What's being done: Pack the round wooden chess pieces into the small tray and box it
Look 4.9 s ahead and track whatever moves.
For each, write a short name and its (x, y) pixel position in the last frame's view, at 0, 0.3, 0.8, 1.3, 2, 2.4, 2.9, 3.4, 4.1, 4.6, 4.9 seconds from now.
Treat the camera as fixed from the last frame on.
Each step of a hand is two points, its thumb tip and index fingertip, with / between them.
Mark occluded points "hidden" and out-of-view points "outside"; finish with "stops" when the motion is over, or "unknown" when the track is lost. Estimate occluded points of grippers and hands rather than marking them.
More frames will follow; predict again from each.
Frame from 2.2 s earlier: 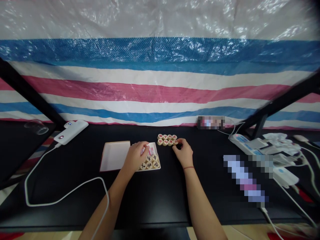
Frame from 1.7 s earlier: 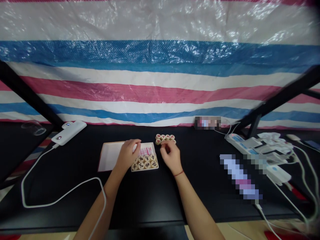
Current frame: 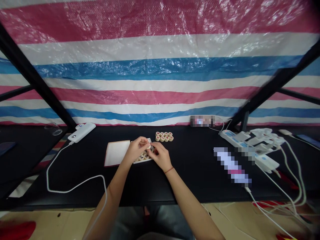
round wooden chess piece: (151, 147) (160, 145) (149, 151) (162, 144) (158, 143) (158, 143) (158, 143) hidden hidden hidden hidden
round wooden chess piece: (148, 145) (141, 143) hidden hidden (136, 146) (151, 146) (163, 142) (159, 142) stops
left hand: (149, 144)/(148, 143) (141, 143)/(143, 143) (134, 147)/(136, 144) (135, 146)/(138, 145) (136, 148)/(138, 145) (149, 148)/(152, 144) (134, 146)/(138, 140) (145, 146)/(148, 146) (141, 148)/(146, 145) (136, 149)/(138, 151) (140, 151)/(139, 153)
right hand: (150, 149)/(149, 146) (158, 146)/(157, 144) (150, 153)/(148, 150) (162, 145)/(161, 143) (162, 145)/(159, 144) (150, 149)/(151, 145) (161, 143)/(162, 140) (159, 145)/(159, 143) (159, 145)/(159, 142) (152, 148)/(151, 147) (152, 148)/(151, 148)

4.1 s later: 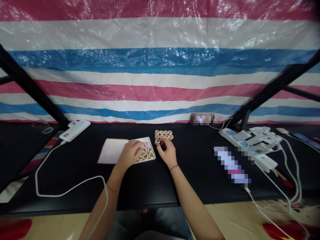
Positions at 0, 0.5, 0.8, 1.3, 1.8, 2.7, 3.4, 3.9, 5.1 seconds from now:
round wooden chess piece: hidden hidden (151, 154) (148, 153) (166, 143) (163, 143) stops
round wooden chess piece: hidden hidden hidden (141, 146) (143, 135) (151, 141) (157, 141) hidden hidden
left hand: (140, 148)/(145, 145) (134, 150)/(136, 151) (138, 151)/(137, 153) (142, 147)/(141, 146) (142, 138)/(142, 135) (151, 143)/(153, 141) (158, 144)/(157, 142) (142, 148)/(143, 150) (154, 142)/(154, 138)
right hand: (158, 145)/(158, 142) (151, 148)/(150, 147) (151, 148)/(150, 148) (149, 150)/(149, 145) (166, 145)/(166, 142) (166, 144)/(167, 141) (163, 145)/(164, 143) (153, 146)/(149, 148) (157, 146)/(157, 142)

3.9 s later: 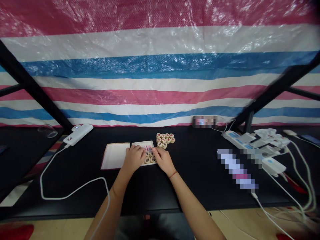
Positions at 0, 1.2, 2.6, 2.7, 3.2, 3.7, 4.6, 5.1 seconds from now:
round wooden chess piece: hidden (158, 146) (170, 147) stops
left hand: (144, 151)/(144, 153) (155, 145)/(156, 142) (132, 158)/(134, 152) (132, 161)/(135, 155) (131, 160)/(134, 158) (134, 160)/(136, 159) (135, 157)/(137, 154) (152, 153)/(150, 156)
right hand: (154, 149)/(151, 151) (159, 150)/(159, 145) (170, 150)/(170, 145) (170, 150)/(169, 144) (169, 149)/(170, 145) (169, 147)/(170, 145) (159, 149)/(153, 150) (158, 148)/(151, 153)

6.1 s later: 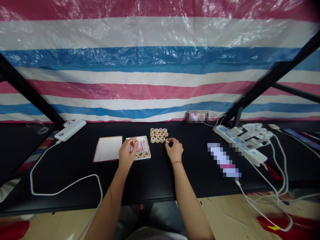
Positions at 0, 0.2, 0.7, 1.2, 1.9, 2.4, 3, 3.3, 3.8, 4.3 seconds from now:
round wooden chess piece: (167, 141) (167, 140) (158, 140) (168, 140) stops
round wooden chess piece: hidden hidden hidden hidden hidden (146, 154) (146, 154) (146, 154) (150, 144) (154, 146)
left hand: (136, 143)/(136, 138) (140, 145)/(142, 141) (142, 148)/(142, 142) (140, 146)/(142, 145) (140, 147)/(142, 147) (129, 151)/(129, 151) (132, 154)/(131, 157) (131, 151)/(130, 153) (133, 142)/(133, 145) (128, 140)/(131, 141)
right hand: (169, 142)/(169, 139) (165, 143)/(163, 139) (156, 144)/(157, 139) (167, 142)/(168, 139) (168, 142)/(168, 139) (150, 145)/(147, 145) (146, 146)/(147, 154) (146, 147)/(144, 146) (149, 147)/(148, 144) (155, 147)/(154, 145)

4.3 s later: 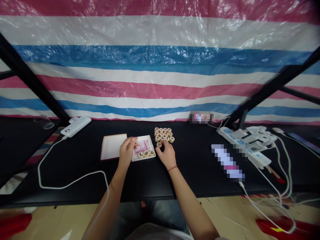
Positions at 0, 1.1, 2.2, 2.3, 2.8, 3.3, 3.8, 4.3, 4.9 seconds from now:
round wooden chess piece: (135, 141) (162, 142) (158, 143) stops
left hand: (134, 138)/(137, 139) (147, 152)/(147, 148) (147, 157)/(150, 153) (147, 157)/(150, 153) (147, 156)/(150, 153) (146, 156)/(149, 148) (144, 154)/(142, 146) (142, 153)/(142, 151) (146, 147)/(145, 144)
right hand: (159, 146)/(159, 144) (161, 145)/(161, 142) (159, 147)/(159, 146) (159, 147)/(159, 146) (159, 147)/(159, 145) (158, 146)/(158, 144) (152, 150)/(152, 146) (148, 156)/(150, 148) (149, 152)/(151, 144)

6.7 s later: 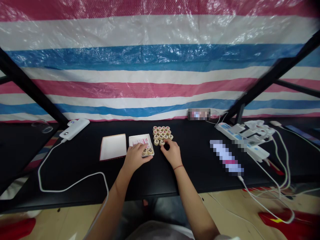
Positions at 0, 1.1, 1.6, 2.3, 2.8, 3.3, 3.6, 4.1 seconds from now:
round wooden chess piece: (150, 151) (150, 150) (155, 144) (167, 144) (167, 144) (167, 144) hidden hidden
round wooden chess piece: (145, 151) (144, 151) (144, 152) (144, 153) (153, 152) (172, 142) (169, 143) (167, 142)
left hand: (150, 156)/(148, 145) (147, 153)/(148, 150) (147, 150)/(146, 145) (147, 156)/(147, 150) (145, 152)/(149, 151) (149, 151)/(151, 146) (151, 146)/(154, 144) (160, 144)/(162, 140)
right hand: (163, 145)/(163, 142) (151, 152)/(149, 147) (157, 147)/(155, 144) (168, 146)/(166, 146) (152, 153)/(150, 150) (169, 142)/(171, 140) (166, 144)/(168, 143) (168, 144)/(168, 143)

